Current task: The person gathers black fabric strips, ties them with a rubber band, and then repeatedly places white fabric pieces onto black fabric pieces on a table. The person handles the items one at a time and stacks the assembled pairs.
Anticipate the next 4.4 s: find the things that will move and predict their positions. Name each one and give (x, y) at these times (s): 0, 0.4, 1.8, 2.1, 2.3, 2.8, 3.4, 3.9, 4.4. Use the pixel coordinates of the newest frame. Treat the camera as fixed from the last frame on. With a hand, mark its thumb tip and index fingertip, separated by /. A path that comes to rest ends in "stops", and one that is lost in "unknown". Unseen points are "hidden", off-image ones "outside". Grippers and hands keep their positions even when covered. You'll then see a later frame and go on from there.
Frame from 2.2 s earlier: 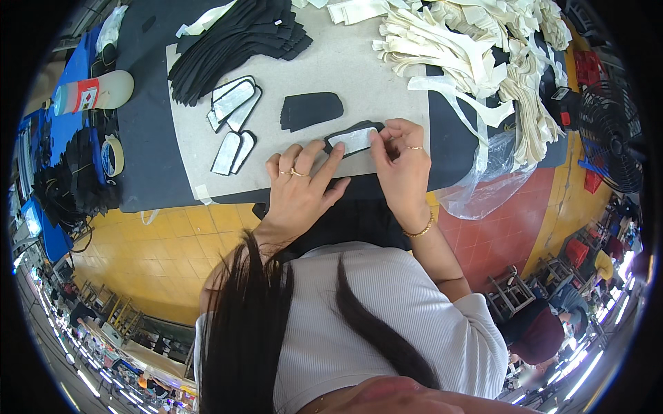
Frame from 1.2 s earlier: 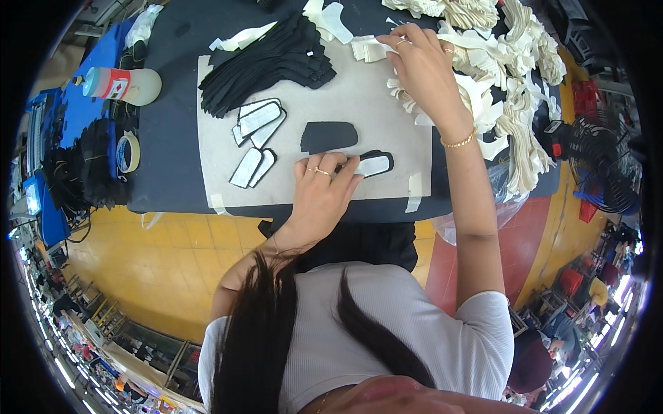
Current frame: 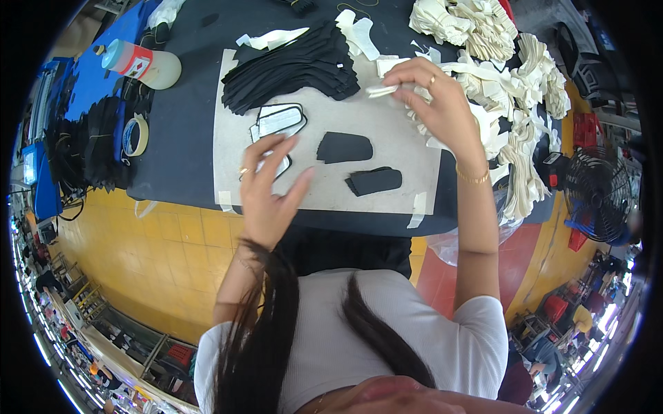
black fabric piece with white lining: (278, 166) (257, 167) stops
small stack of white fabric pieces: (383, 90) (385, 161) (367, 103) stops
white fabric piece: hidden hidden (412, 161) (353, 151) (347, 151) (347, 151) (351, 151) (319, 133) (286, 115)
black fabric piece: (345, 147) (345, 147) (345, 147) (345, 147) (345, 147) (345, 147) (345, 147) (345, 138) (286, 118)
white fabric piece: hidden hidden hidden hidden hidden hidden hidden (350, 150) (377, 142)
left hand: (310, 172)/(294, 139) (350, 151)/(368, 148) (347, 98)/(339, 93) (315, 144)/(312, 135) (315, 181)/(320, 167) (330, 188)/(335, 163) (331, 181)/(337, 156) (336, 164)/(335, 138) (285, 135)/(265, 114)
right hand: (396, 95)/(387, 81) (385, 161)/(374, 134) (404, 159)/(408, 145) (354, 148)/(358, 138) (350, 147)/(355, 141) (348, 148)/(355, 142) (385, 144)/(395, 136) (357, 153)/(371, 148) (387, 141)/(395, 148)

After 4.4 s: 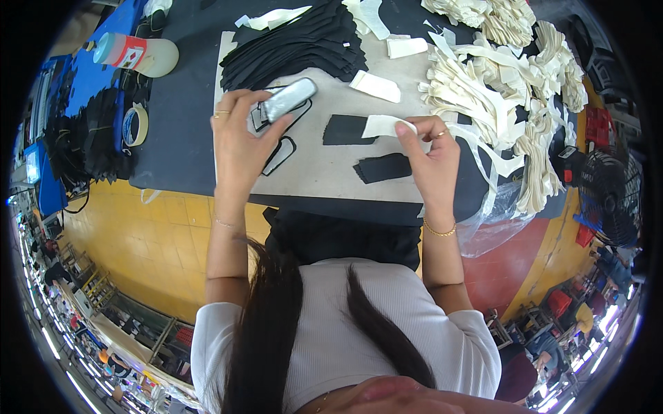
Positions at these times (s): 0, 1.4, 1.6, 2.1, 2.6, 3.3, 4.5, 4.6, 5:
white fabric piece: (289, 97) (275, 92) stops
black fabric piece: (289, 100) (276, 94) stops
white fabric piece: (387, 126) (352, 125) (353, 126) (350, 126) (354, 127) (353, 127) (284, 104) stops
black fabric piece: (348, 128) (348, 128) (348, 128) (348, 128) (354, 129) (353, 129) (285, 107) stops
white fabric piece: hidden hidden hidden hidden hidden (381, 145) (346, 132) stops
left hand: (288, 118)/(267, 97) (339, 173)/(337, 136) (340, 174)/(338, 135) (342, 171)/(336, 132) (340, 161)/(335, 128) (346, 144)/(344, 118) (330, 175)/(333, 141) stops
right hand: (398, 126)/(407, 133) (363, 124)/(376, 129) (362, 125)/(376, 130) (361, 128)/(373, 132) (395, 120)/(405, 121) (394, 148)/(408, 148) (357, 131)/(364, 115) stops

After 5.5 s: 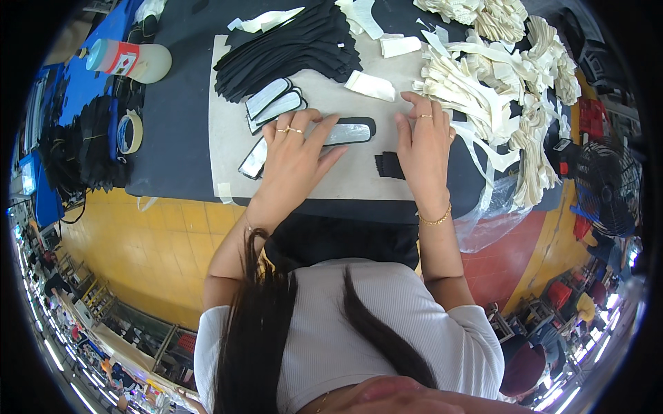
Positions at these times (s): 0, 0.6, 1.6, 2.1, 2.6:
white fabric piece: (348, 132) (350, 136) (249, 104) stops
black fabric piece: (350, 132) (350, 138) (250, 106) stops
white fabric piece: hidden (370, 98) (374, 107) (375, 106) (376, 129)
left hand: (337, 151)/(335, 124) (344, 145)/(342, 124) (357, 135)/(363, 104) (361, 142)/(367, 104) (349, 131)/(355, 117)
right hand: (398, 120)/(404, 98) (378, 106)/(383, 95) (366, 137)/(372, 121) (369, 134)/(373, 122) (390, 148)/(394, 139)

